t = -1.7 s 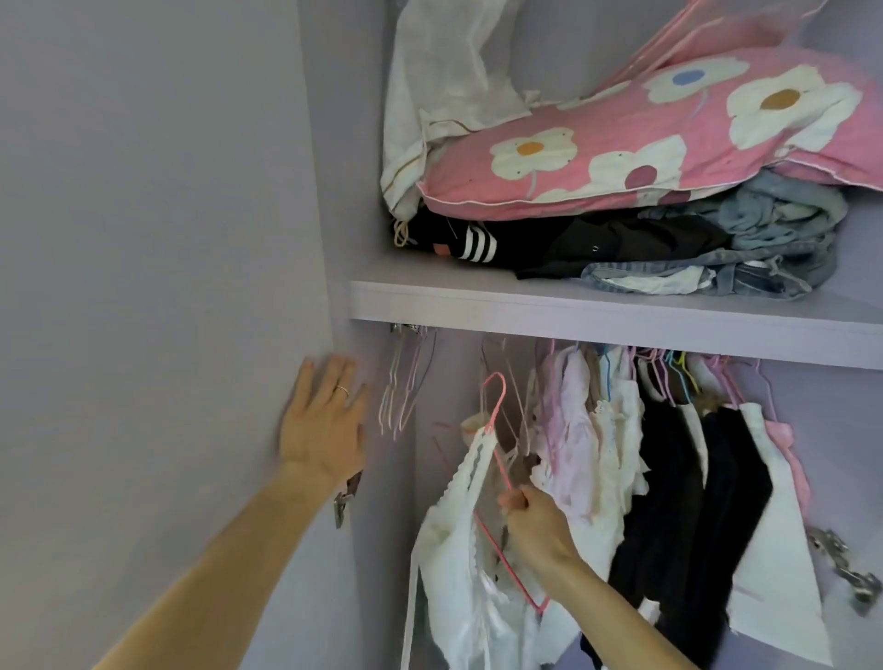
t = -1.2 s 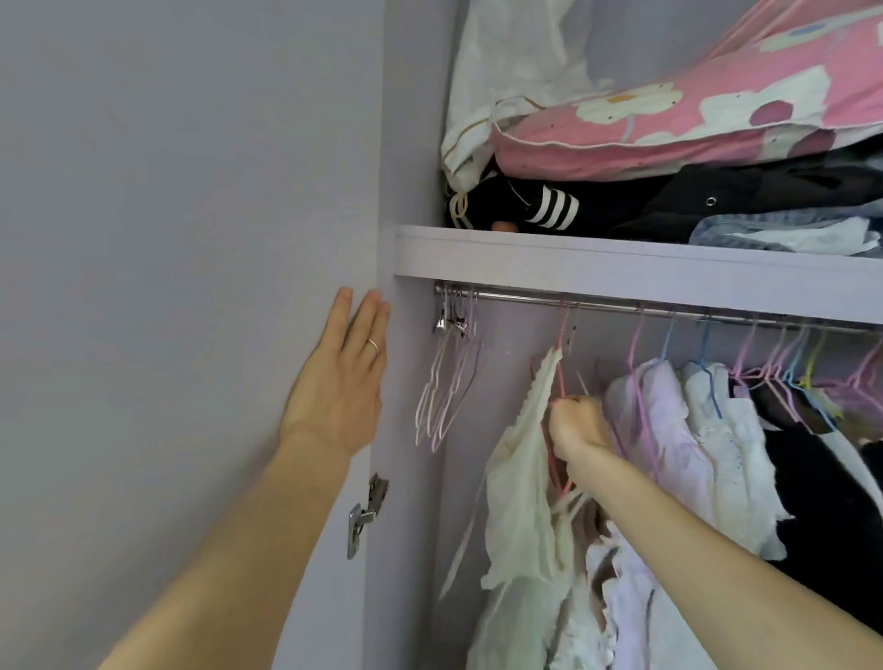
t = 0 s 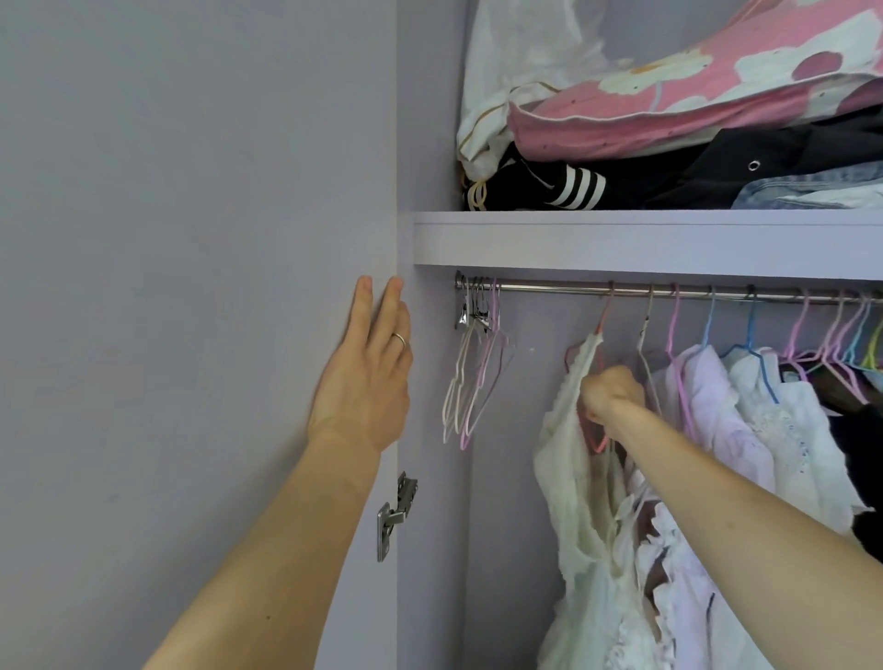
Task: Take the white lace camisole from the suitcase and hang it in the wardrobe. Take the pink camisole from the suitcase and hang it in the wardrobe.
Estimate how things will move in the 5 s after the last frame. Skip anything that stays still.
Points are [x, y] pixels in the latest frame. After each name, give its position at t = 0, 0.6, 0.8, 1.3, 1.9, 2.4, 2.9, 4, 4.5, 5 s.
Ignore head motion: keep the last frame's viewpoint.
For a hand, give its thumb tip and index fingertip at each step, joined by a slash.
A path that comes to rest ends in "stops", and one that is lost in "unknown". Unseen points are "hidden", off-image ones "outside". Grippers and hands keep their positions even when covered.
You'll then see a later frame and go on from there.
white lace camisole: [579, 497] [563, 514] stops
coral pink hanger: [593, 380] [611, 387] stops
white wire hanger: [491, 366] [491, 366] [492, 371] [526, 372] [679, 432] hidden hidden hidden hidden hidden
left hand: [415, 373]/[411, 311] [419, 379]/[419, 313] [420, 378]/[423, 313] [411, 386]/[410, 319] [532, 581]/[487, 398] unknown
right hand: [592, 384]/[595, 394] [482, 390]/[498, 402] [472, 416]/[467, 433] [532, 362]/[522, 388] [833, 470]/outside unknown

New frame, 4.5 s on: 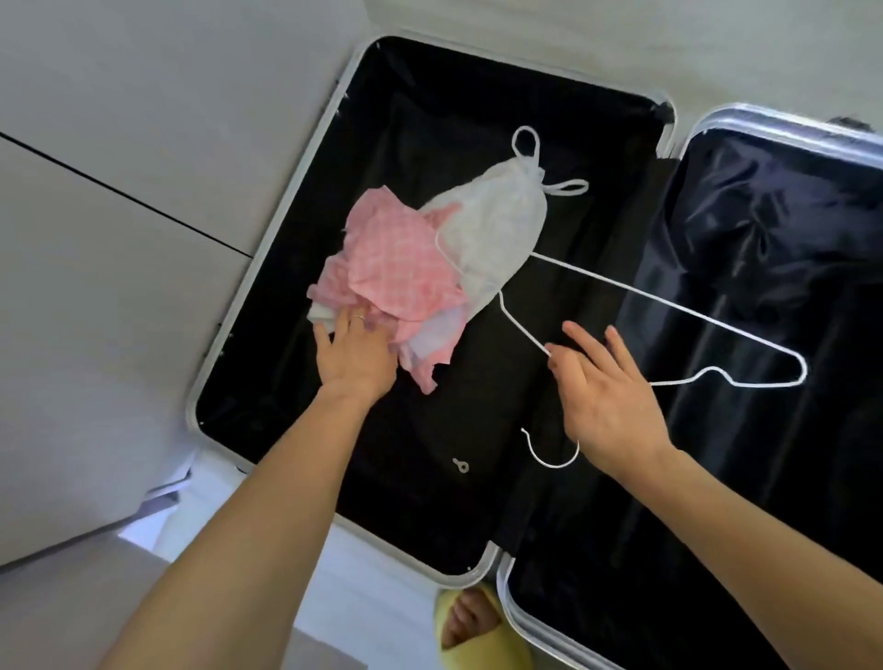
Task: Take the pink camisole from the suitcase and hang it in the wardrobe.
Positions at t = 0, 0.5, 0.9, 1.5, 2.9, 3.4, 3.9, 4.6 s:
white wire hanger: [607, 338] outside hidden hidden hidden hidden hidden hidden
pink gingham camisole: [393, 276] [339, 348] hidden hidden hidden hidden hidden hidden
left hand: [391, 348]/[384, 318] [234, 195]/[153, 243] unknown
right hand: [578, 378]/[562, 360] [805, 441]/[759, 400] unknown

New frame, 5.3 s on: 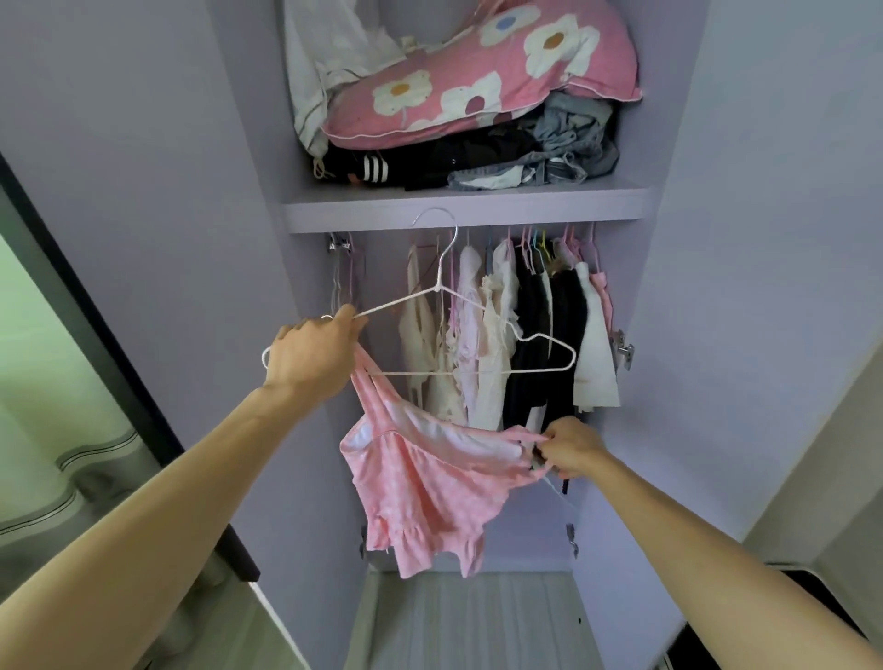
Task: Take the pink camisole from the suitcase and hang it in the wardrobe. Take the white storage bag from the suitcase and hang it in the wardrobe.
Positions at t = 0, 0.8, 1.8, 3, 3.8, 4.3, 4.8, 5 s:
white wire hanger: [435, 329] [388, 359] [387, 353] [366, 297] [402, 277] [365, 290] [357, 261] [357, 261]
pink gingham camisole: [435, 477] [421, 462] [388, 464] [343, 355] [381, 338] [353, 340] [345, 276] [345, 276]
left hand: [352, 316]/[337, 335] [311, 358]/[301, 373] [321, 344]/[313, 365] [285, 303]/[289, 268] [286, 310]/[289, 273] [279, 321]/[279, 284] [366, 317]/[369, 295] [433, 349]/[443, 327]
right hand: [551, 456]/[545, 459] [539, 375]/[527, 354] [466, 361]/[476, 374] [359, 296]/[365, 302] [392, 288]/[399, 286] [365, 304]/[371, 305] [420, 322]/[421, 304] [489, 372]/[488, 350]

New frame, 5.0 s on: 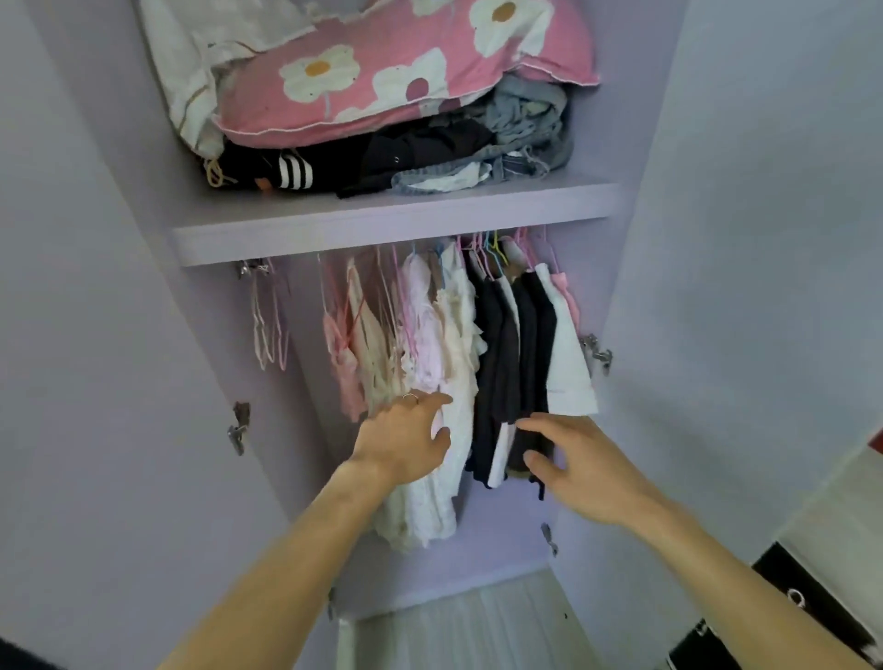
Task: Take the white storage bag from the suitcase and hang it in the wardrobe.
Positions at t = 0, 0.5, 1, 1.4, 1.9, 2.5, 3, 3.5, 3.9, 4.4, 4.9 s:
white drawstring storage bag: hidden [724, 618] [724, 618] [724, 618] [724, 618] [715, 621] [721, 669] outside outside outside [586, 620]
left hand: [445, 422]/[451, 388] [841, 625]/[843, 602] outside outside [804, 613]/[800, 608] [737, 661]/[732, 647] [792, 601]/[792, 609] outside outside [738, 657]/outside [599, 644]/[575, 575]
right hand: [527, 450]/[516, 416] outside outside outside outside outside outside outside outside outside/[750, 655] [621, 628]/[599, 578]

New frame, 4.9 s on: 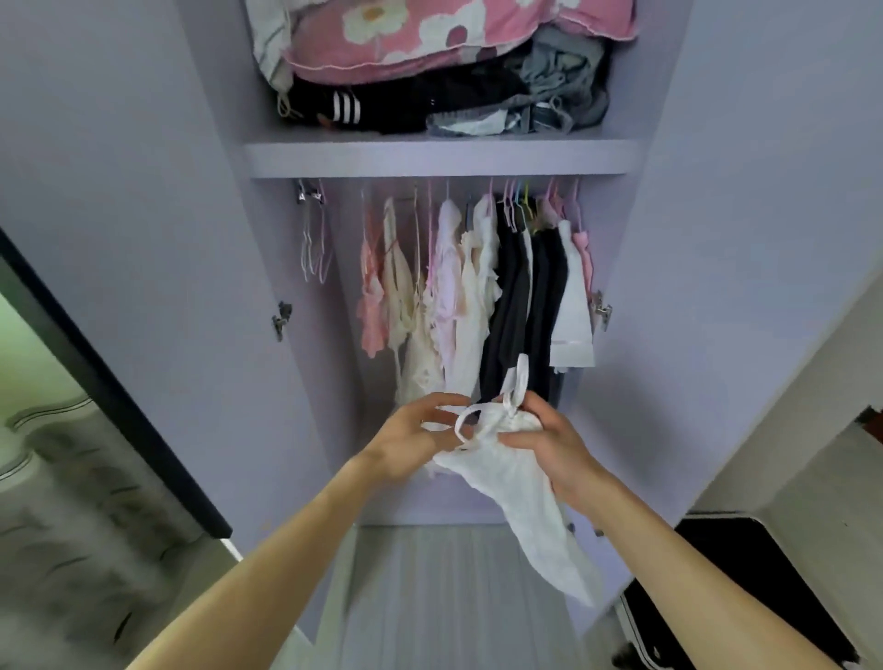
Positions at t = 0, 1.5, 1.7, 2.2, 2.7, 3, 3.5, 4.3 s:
white drawstring storage bag: [513, 490] [401, 518] [422, 503] [396, 480] [430, 492] [470, 479] [401, 468] [358, 344]
left hand: [471, 439]/[474, 408] [414, 393]/[430, 394] [412, 368]/[434, 370] [401, 366]/[418, 366] [445, 393]/[449, 358] [450, 377]/[464, 355] [410, 372]/[424, 361] [299, 258]/[301, 255]
right hand: [498, 444]/[490, 409] [484, 434]/[464, 413] [468, 444]/[454, 403] [438, 394]/[427, 391] [460, 371]/[453, 378] [483, 367]/[478, 372] [433, 366]/[431, 373] [361, 277]/[360, 273]

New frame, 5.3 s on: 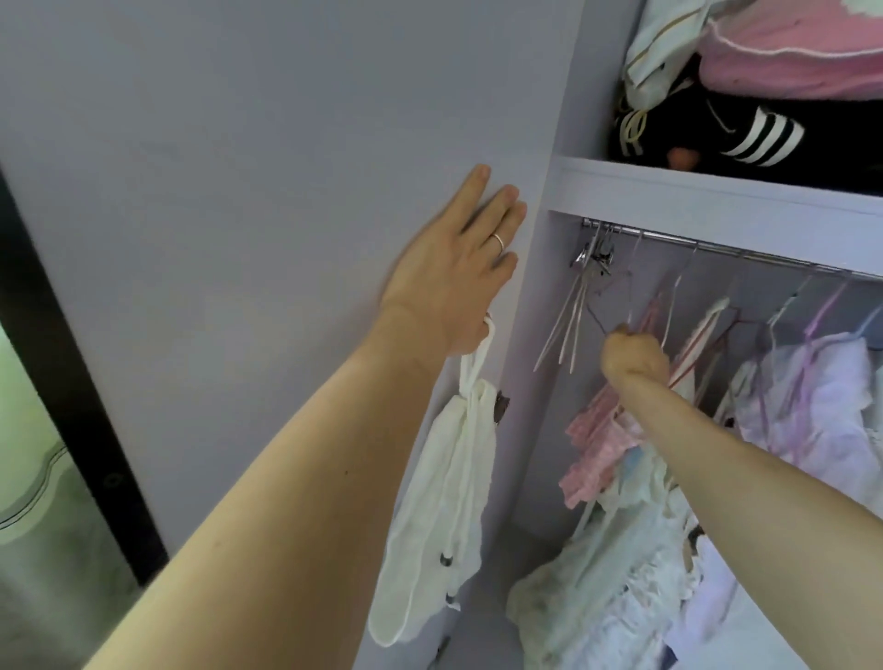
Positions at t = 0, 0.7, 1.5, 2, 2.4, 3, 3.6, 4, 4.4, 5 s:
white drawstring storage bag: [435, 511] [520, 563] outside outside outside outside outside [600, 539] [572, 411] [566, 402]
light pink hanger: [618, 311] [797, 409] outside outside outside outside outside [684, 429] [652, 334] [606, 329]
left hand: [501, 307]/[525, 236] [520, 359]/[559, 387] [608, 464]/[661, 463] [745, 463]/[828, 500] [781, 480]/[801, 484] [835, 498]/[675, 481] [643, 390]/[642, 325] [532, 286]/[553, 208] [531, 277]/[559, 200] [517, 296]/[545, 223]
right hand: [632, 332]/[631, 349] [852, 561]/outside outside outside outside outside outside [676, 452]/[646, 446] [646, 347]/[641, 346] [597, 341]/[588, 342]

